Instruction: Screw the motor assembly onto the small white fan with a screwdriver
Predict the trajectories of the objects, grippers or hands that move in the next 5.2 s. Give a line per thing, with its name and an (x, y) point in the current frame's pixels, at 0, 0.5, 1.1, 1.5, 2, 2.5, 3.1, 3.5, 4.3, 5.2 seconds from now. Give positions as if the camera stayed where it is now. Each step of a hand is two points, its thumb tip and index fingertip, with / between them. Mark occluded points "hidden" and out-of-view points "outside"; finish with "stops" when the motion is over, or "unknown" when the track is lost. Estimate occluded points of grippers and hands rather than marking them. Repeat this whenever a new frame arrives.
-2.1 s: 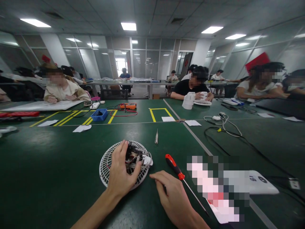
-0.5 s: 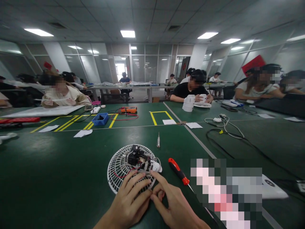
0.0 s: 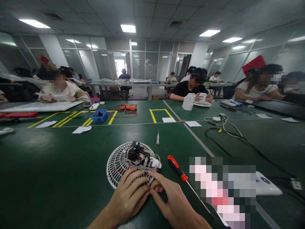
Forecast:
red and black screwdriver: (185, 179) (178, 172) (177, 181) (173, 179) (171, 179) (175, 176) (175, 177) (176, 175) (175, 179) (171, 169)
left hand: (145, 188)/(150, 188) (141, 186)/(143, 189) (139, 183)/(141, 187) (140, 182)/(141, 187) (138, 178)/(137, 184) (138, 178)/(136, 183) (138, 179)/(137, 183) (138, 179)/(137, 181) (138, 181)/(139, 183) (134, 178)/(137, 176)
right hand: (154, 190)/(146, 173) (173, 172)/(170, 158) (172, 174)/(170, 157) (170, 167)/(174, 154) (174, 170)/(184, 155) (179, 169)/(194, 161) (179, 171)/(196, 163) (180, 170)/(197, 161) (178, 172)/(196, 166) (180, 161)/(185, 161)

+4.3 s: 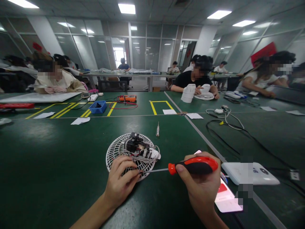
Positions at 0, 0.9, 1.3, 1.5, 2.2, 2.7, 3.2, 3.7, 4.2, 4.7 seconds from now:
small white fan with motor assembly: (132, 155) (132, 155) (132, 155) (132, 156) (133, 157) (132, 156) (130, 161) stops
red and black screwdriver: (175, 169) (171, 160) (172, 160) (170, 157) (178, 155) (178, 154) (175, 155) stops
left hand: (138, 170)/(139, 173) (134, 168)/(136, 166) (134, 166)/(137, 164) (133, 164)/(136, 161) (150, 165)/(131, 145) (139, 152)/(125, 134) (135, 153)/(126, 140) (137, 152)/(126, 142) stops
right hand: (178, 162)/(197, 156) (180, 152)/(185, 152) (181, 150)/(185, 153) (185, 153)/(184, 148) (187, 155)/(192, 155) (188, 155)/(193, 156) (185, 155)/(191, 156) (181, 151)/(187, 153) stops

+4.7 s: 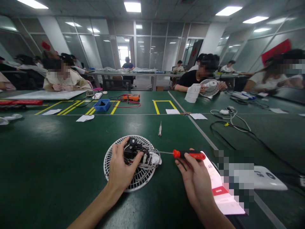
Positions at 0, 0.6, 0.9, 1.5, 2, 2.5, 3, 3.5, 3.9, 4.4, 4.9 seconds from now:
right hand: (184, 152)/(190, 151) (188, 150)/(192, 150) (186, 150)/(190, 148) (189, 150)/(190, 152) (191, 149)/(189, 150) (187, 148)/(184, 148) (182, 154)/(186, 149) (182, 155)/(186, 149) (182, 151)/(183, 153) (183, 150)/(183, 151) (182, 156)/(183, 151)

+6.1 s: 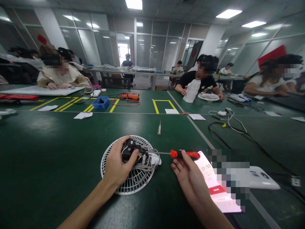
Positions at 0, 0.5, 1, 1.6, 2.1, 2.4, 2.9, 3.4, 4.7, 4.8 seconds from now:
right hand: (181, 150)/(182, 152) (182, 148)/(183, 153) (181, 149)/(183, 152) (182, 150)/(185, 151) (183, 151)/(188, 150) (182, 151)/(188, 149) (182, 153)/(188, 150) (182, 153)/(187, 149) (182, 152)/(185, 147) (183, 152)/(186, 147)

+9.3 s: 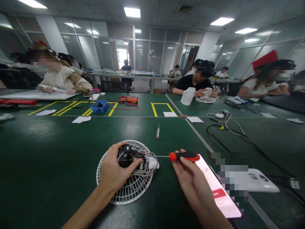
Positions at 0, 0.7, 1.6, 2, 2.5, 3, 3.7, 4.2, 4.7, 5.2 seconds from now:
left hand: (138, 157)/(126, 143) (137, 157)/(126, 144) (138, 156)/(126, 143) (138, 157)/(126, 143) (135, 157)/(133, 143) (135, 157)/(135, 147) (136, 158)/(136, 146) (136, 158)/(137, 145) stops

